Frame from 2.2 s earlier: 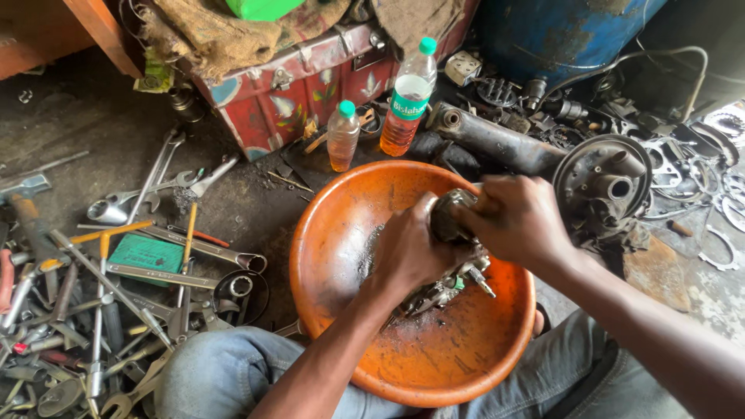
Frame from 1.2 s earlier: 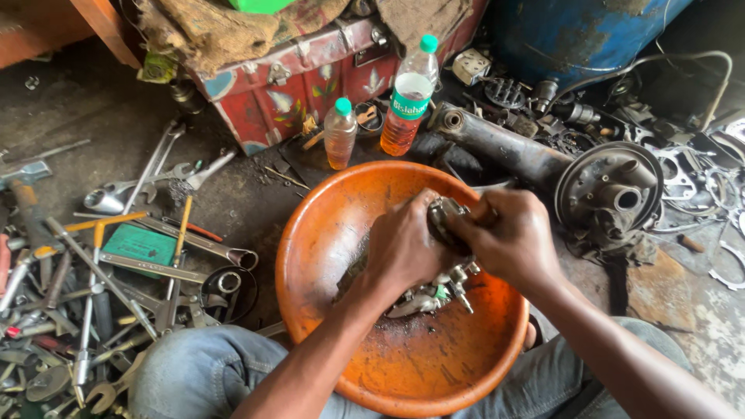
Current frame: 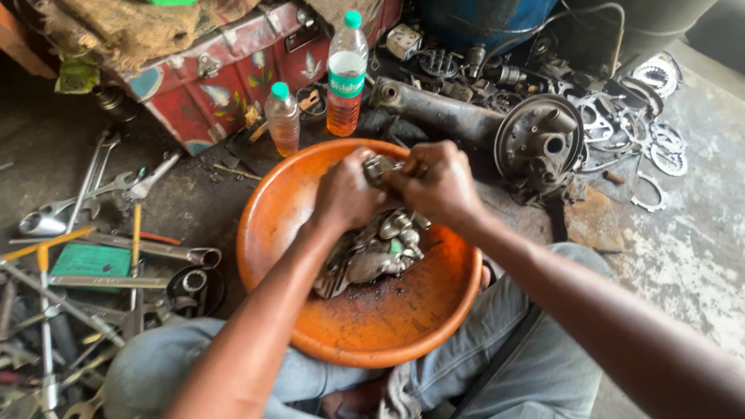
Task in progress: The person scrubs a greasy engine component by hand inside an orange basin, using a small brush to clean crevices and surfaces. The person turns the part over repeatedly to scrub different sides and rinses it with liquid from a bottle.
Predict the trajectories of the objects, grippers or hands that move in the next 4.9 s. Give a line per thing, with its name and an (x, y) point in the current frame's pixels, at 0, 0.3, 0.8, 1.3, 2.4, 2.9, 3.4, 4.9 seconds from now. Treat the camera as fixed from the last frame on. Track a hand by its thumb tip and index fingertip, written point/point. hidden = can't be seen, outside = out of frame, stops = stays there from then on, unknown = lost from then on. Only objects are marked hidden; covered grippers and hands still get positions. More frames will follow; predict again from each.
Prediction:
greasy metal engine casing: (375, 233) (370, 238) (369, 236) (377, 227) (384, 234) (392, 222) (375, 234) (373, 232)
flat reddish scraper blade: (410, 171) (412, 173) (415, 177) (418, 181) hidden (418, 166) (370, 159) (370, 149)
left hand: (401, 189)/(379, 163) (402, 195)/(380, 165) (405, 195)/(384, 165) (397, 200)/(377, 171) (361, 275)/(379, 211) (398, 233)/(391, 174) (401, 222)/(390, 169) (402, 217)/(391, 174)
right hand: (389, 173)/(406, 180) (383, 170)/(406, 175) (380, 160)/(400, 162) (394, 190)/(411, 199) (371, 215)/(372, 208) (418, 170)/(407, 158) (383, 181)/(386, 177) (385, 164)/(388, 161)

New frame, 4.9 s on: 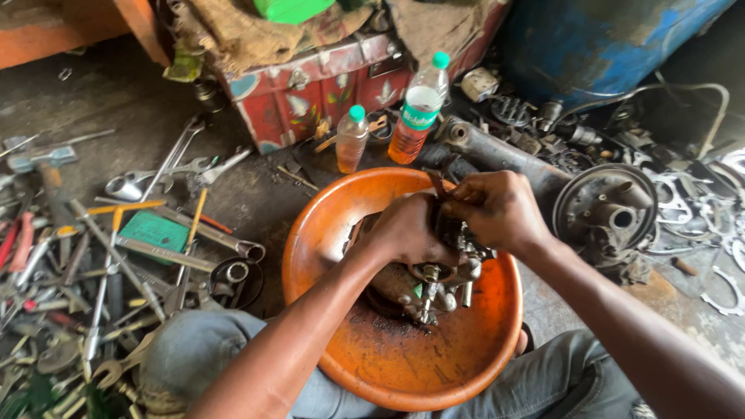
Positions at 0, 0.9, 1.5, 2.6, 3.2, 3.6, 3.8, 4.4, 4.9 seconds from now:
flat reddish scraper blade: (440, 191) (436, 199) (432, 204) (432, 203) (438, 193) (433, 207) (434, 215) (446, 210) (450, 201)
left hand: (457, 263)/(452, 217) (450, 259)/(445, 229) (456, 272)/(449, 227) (447, 259)/(448, 203) (456, 256)/(448, 207) (446, 259)/(435, 227) (447, 262)/(431, 230) (453, 257)/(442, 228) (461, 256)/(454, 198)
right hand: (452, 209)/(455, 206) (450, 211)/(446, 198) (450, 219)/(444, 210) (434, 222)/(430, 206) (442, 222)/(432, 210) (448, 228)/(433, 216) (443, 225)/(434, 212) (453, 234)/(443, 221) (447, 219)/(450, 203)

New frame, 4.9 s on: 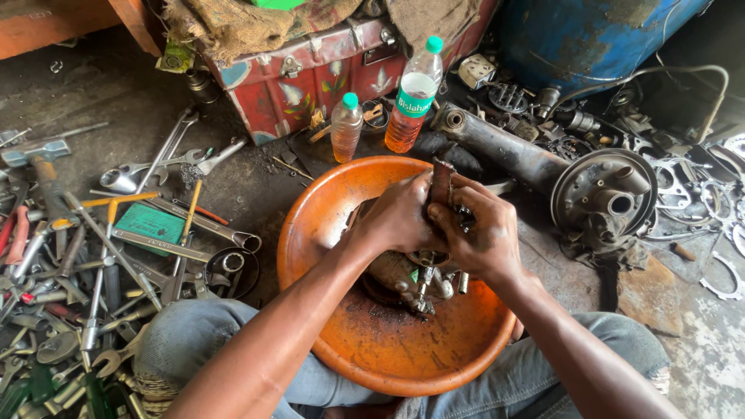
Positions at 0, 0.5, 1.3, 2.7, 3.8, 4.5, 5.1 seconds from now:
greasy metal engine casing: (417, 263) (420, 257) (436, 254) (446, 249) (438, 255) (445, 249) (442, 255)
flat reddish scraper blade: (440, 189) (442, 172) hidden (452, 183) (442, 215) (467, 193) (462, 209)
left hand: (453, 244)/(446, 185) (444, 254)/(438, 179) (439, 222)/(437, 214) (443, 183)/(451, 182) (438, 187)/(441, 205) (454, 183)/(459, 186) (471, 257)/(453, 181)
right hand: (437, 207)/(440, 191) (438, 190)/(441, 181) (439, 218)/(438, 214) (455, 200)/(454, 188) (448, 229)/(451, 225) (460, 208)/(464, 206) (491, 207)/(462, 199)

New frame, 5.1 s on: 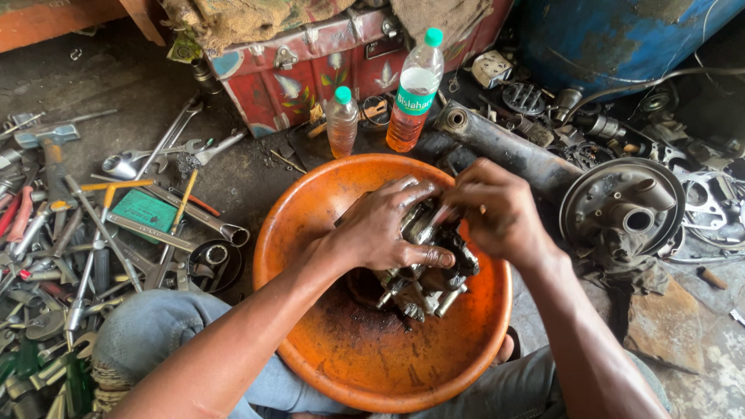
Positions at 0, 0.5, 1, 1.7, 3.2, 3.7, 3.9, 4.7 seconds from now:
flat reddish scraper blade: (442, 214) (450, 221) (456, 206) (458, 218) (444, 219) (473, 192) (465, 189) (428, 203)
left hand: (447, 268)/(437, 183) (455, 262)/(442, 182) (460, 256)/(449, 189) (459, 259)/(451, 193) (454, 262)/(449, 200) (447, 258)/(446, 197) (429, 252)/(435, 200) (410, 240)/(415, 208)
right hand: (476, 213)/(442, 203) (476, 219)/(449, 211) (473, 205)/(452, 197) (480, 217)/(455, 213) (468, 215)/(446, 206) (478, 197)/(470, 201) (466, 207)/(466, 203) (433, 228)/(428, 219)

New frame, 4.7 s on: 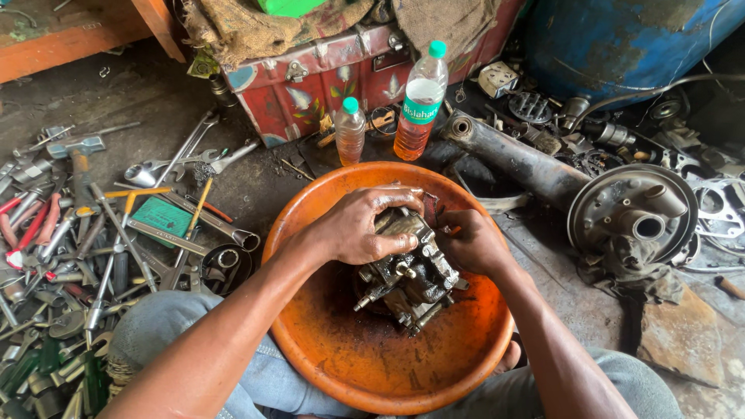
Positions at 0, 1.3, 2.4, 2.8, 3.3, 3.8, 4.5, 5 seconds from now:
flat reddish scraper blade: (432, 212) (433, 211) (423, 247) (422, 248) (427, 193) (425, 210) (435, 199) (466, 179)
left hand: (411, 248)/(417, 217) (394, 257)/(414, 232) (435, 261)/(443, 198) (424, 249)/(443, 200) (424, 252)/(427, 189) (442, 255)/(440, 179) (444, 259)/(427, 213) (407, 256)/(410, 197)
right hand: (438, 237)/(432, 228) (433, 231)/(430, 223) (455, 242)/(428, 228) (450, 248)/(425, 229) (423, 222)/(430, 209) (416, 221)/(421, 209) (418, 211)/(418, 188) (458, 203)/(459, 203)

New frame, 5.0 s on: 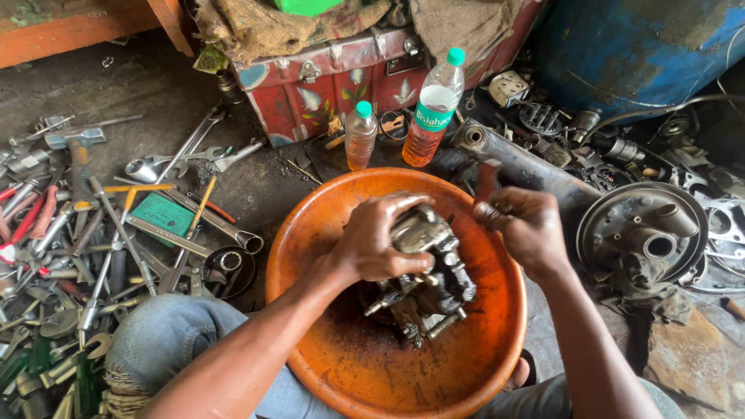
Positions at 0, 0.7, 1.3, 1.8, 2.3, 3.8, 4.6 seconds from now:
greasy metal engine casing: (424, 272) (400, 277) (395, 284) (378, 263) (385, 264) (402, 267) (397, 268)
flat reddish scraper blade: (485, 186) hidden hidden hidden hidden (422, 216) (422, 218)
left hand: (427, 262)/(430, 202) (375, 266)/(380, 192) (386, 282)/(344, 233) (343, 267)/(290, 243) (331, 256)/(308, 213) (426, 237)/(426, 202) (424, 231)/(425, 199)
right hand: (476, 210)/(476, 210) (435, 261)/(429, 251) (430, 269)/(436, 260) (439, 263)/(434, 249) (440, 263)/(443, 252) (440, 215)/(429, 204) (448, 210)/(435, 202)

